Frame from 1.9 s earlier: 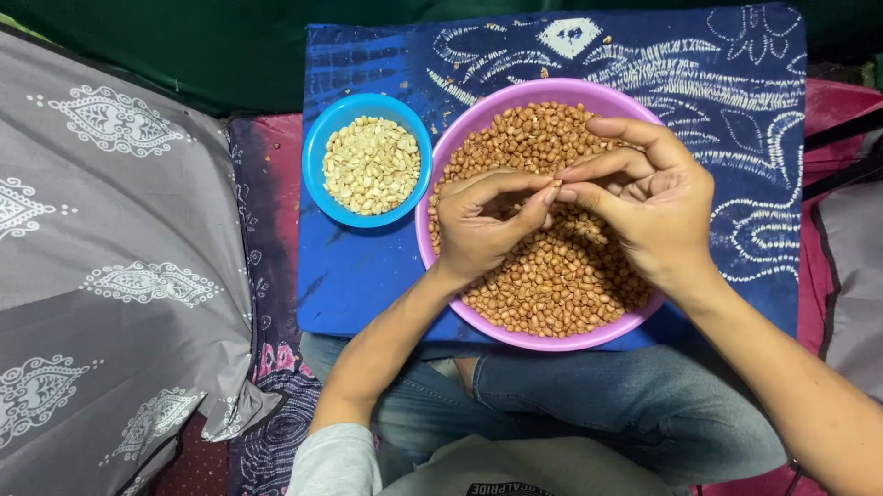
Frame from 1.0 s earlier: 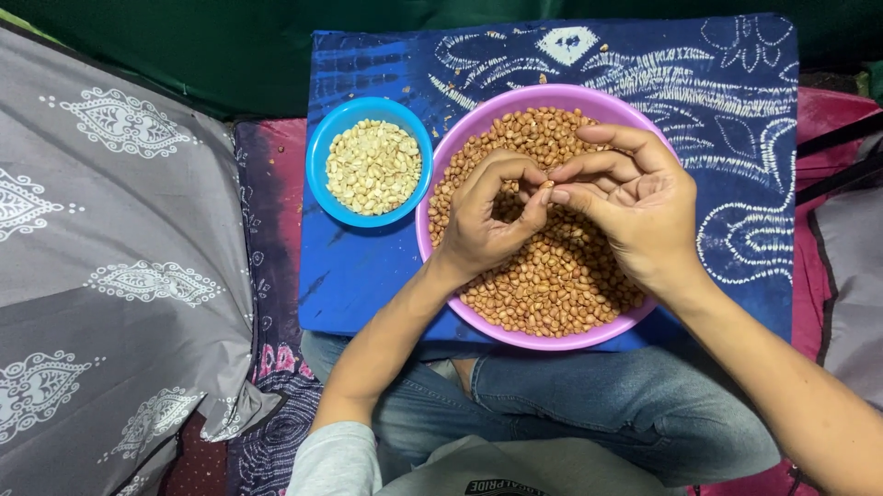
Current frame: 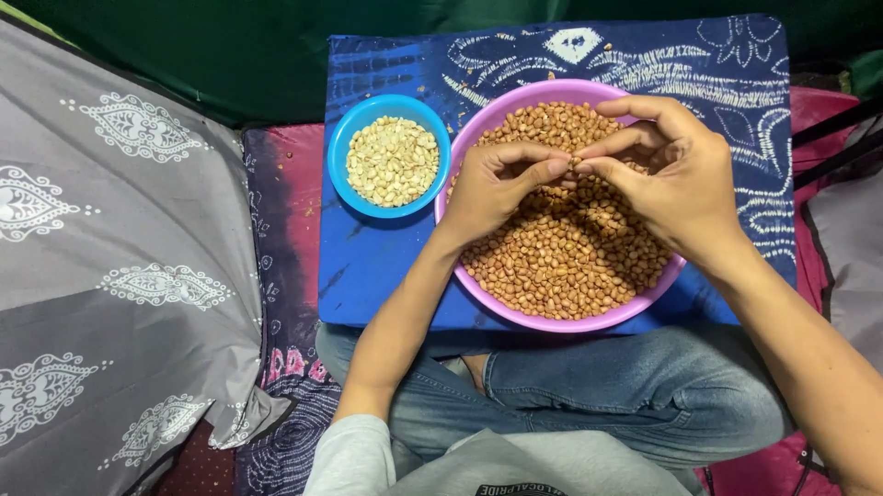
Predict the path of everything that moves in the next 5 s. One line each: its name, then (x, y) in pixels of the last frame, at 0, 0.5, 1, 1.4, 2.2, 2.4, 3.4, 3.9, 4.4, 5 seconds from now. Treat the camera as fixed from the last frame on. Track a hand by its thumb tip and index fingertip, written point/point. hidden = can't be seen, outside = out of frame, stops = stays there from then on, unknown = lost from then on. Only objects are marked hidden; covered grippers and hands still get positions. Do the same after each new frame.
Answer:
right hand: (591, 168)/(605, 107) (585, 157)/(602, 116) (588, 161)/(603, 113) (586, 165)/(603, 115) (585, 164)/(603, 119) (588, 162)/(602, 117) (581, 165)/(594, 113) (589, 173)/(588, 111) (589, 173)/(579, 130) (598, 170)/(584, 146)

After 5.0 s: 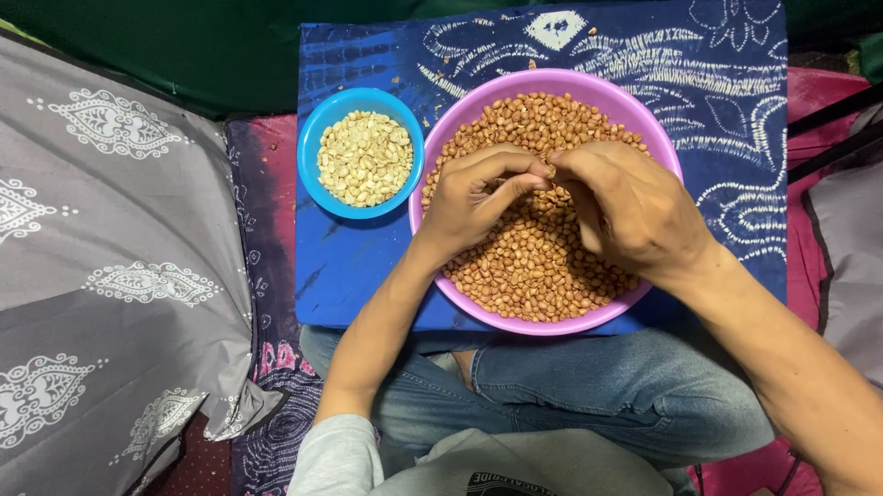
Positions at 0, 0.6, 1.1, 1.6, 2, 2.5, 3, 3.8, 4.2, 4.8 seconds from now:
peanut: (549, 172) (547, 174) (541, 156) (543, 165) (522, 145) (545, 166) (548, 169) (547, 173) (549, 179) (545, 190)
left hand: (538, 179)/(547, 177) (540, 176)/(544, 176) (530, 157)/(533, 147) (532, 167)/(537, 158) (514, 149)/(515, 139) (534, 168)/(541, 160) (537, 175)/(542, 165) (536, 177)/(548, 161) (541, 183)/(545, 172) (536, 193)/(536, 184)
right hand: (575, 176)/(559, 151) (571, 175)/(551, 154) (566, 160)/(575, 129) (555, 162)/(550, 152) (563, 162)/(554, 156) (554, 170)/(547, 155) (558, 168)/(571, 134) (562, 172)/(576, 120) (561, 177)/(571, 130) (561, 192)/(566, 181)

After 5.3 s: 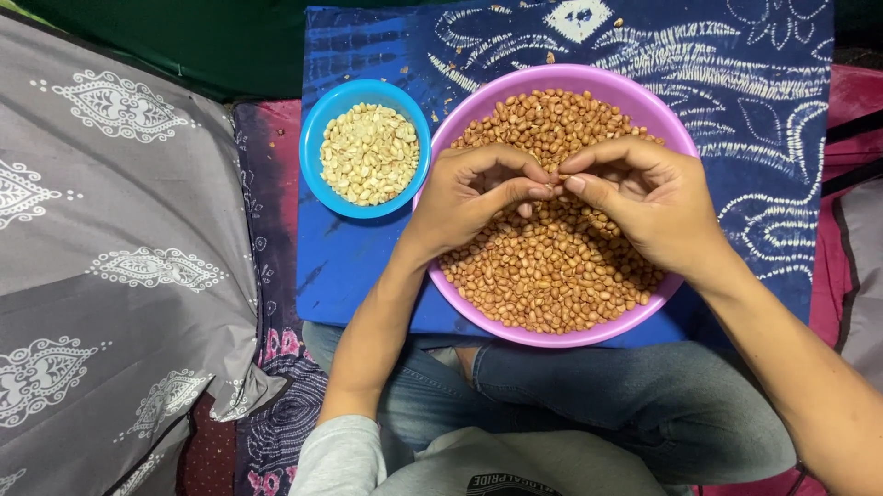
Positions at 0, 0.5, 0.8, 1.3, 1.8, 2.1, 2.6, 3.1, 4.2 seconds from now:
peanut: (557, 182) (553, 185) (553, 189) (558, 185) (541, 169) (544, 176) hidden hidden hidden
left hand: (544, 185)/(546, 177) (545, 184)/(544, 179) (549, 187)/(549, 181) (549, 189)/(551, 178) (527, 172)/(544, 164) (530, 178)/(548, 171) (469, 209)/(477, 195) (345, 187)/(353, 171) (555, 201)/(565, 184)
right hand: (580, 186)/(576, 167) (573, 197)/(567, 175) (564, 191)/(566, 183) (570, 183)/(566, 183) (579, 179)/(572, 177) (583, 184)/(578, 176) (497, 200)/(481, 187) (388, 161)/(371, 159) (588, 194)/(620, 151)

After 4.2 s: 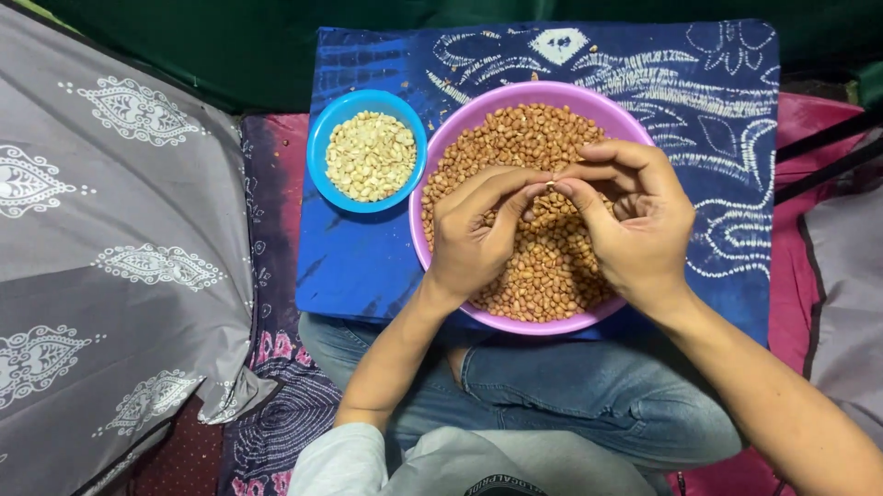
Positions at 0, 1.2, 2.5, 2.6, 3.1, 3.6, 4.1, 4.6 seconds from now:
peanut: (550, 183) (522, 209) hidden hidden hidden hidden hidden hidden
peanut: hidden hidden hidden hidden (554, 212) (562, 189) (578, 176) (563, 176)
left hand: (536, 194)/(544, 178) (515, 205)/(519, 202) (365, 182)/(378, 166) (399, 185)/(407, 169) (533, 225)/(546, 205) (546, 180)/(558, 180) (555, 189)/(556, 181) (555, 179)/(560, 171)
right hand: (564, 190)/(590, 151) (556, 195)/(545, 181) (427, 176)/(412, 162) (446, 185)/(434, 141) (562, 216)/(588, 161) (572, 184)/(593, 148) (583, 181)/(585, 170) (575, 180)/(574, 178)

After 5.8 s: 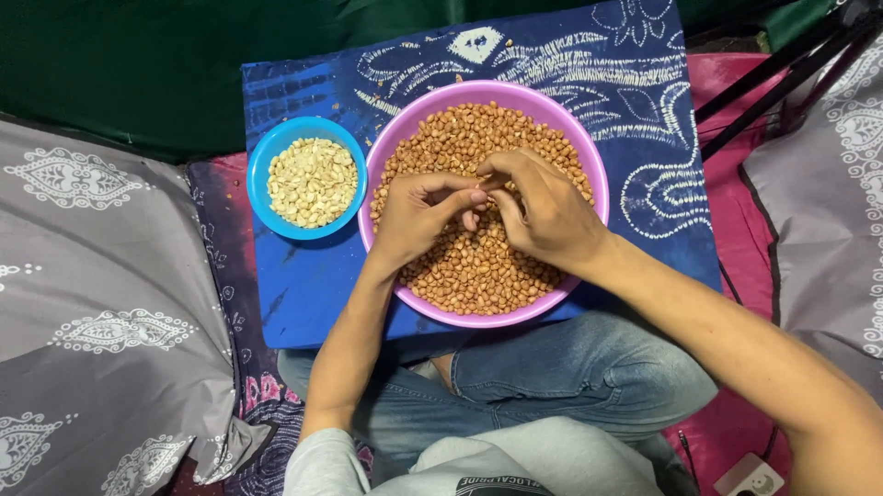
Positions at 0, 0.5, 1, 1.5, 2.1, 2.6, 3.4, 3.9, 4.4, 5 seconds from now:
peanut: (481, 187) (470, 184) (471, 184) (471, 181) (478, 170) (478, 170) (476, 181) (476, 177) (481, 174) (474, 179)
left hand: (477, 196)/(481, 185) (466, 184)/(477, 176) (465, 182)/(473, 177) (462, 180)/(468, 176) (467, 177)/(473, 165) (463, 179)/(474, 170) (468, 181)/(468, 181) (464, 178)/(466, 176) (466, 179)/(473, 172) (465, 185)/(471, 183)
right hand: (497, 186)/(484, 166) (484, 187)/(472, 180) (483, 184)/(478, 178) (484, 186)/(480, 178) (487, 175)/(485, 156) (486, 180)/(486, 159) (485, 187)/(482, 179) (489, 183)/(486, 161) (490, 184)/(491, 159) (495, 183)/(480, 176)

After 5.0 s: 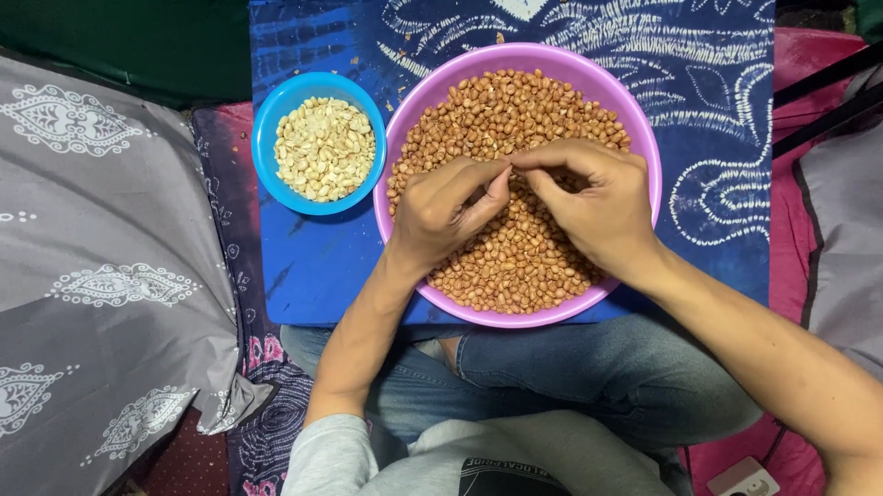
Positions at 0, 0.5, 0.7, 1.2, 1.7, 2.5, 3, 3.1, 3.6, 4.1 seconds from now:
peanut: (512, 165) (517, 159) (516, 156) (513, 160) (514, 160) (513, 172) (515, 176) (515, 177) (519, 175) (516, 184)
left hand: (500, 171)/(507, 169) (502, 165)/(511, 160) (504, 166)/(511, 162) (503, 165)/(505, 165) (500, 162)/(505, 158) (507, 178)/(509, 175) (509, 183)/(507, 177) (509, 184)/(507, 180) (510, 184)/(510, 171) (513, 195)/(507, 182)
right hand: (535, 171)/(520, 163) (531, 162)/(562, 121) (527, 162)/(559, 126) (525, 168)/(524, 147) (525, 168)/(528, 146) (525, 178)/(524, 157) (522, 182)/(521, 162) (524, 183)/(522, 163) (530, 176)/(523, 161) (527, 184)/(515, 174)

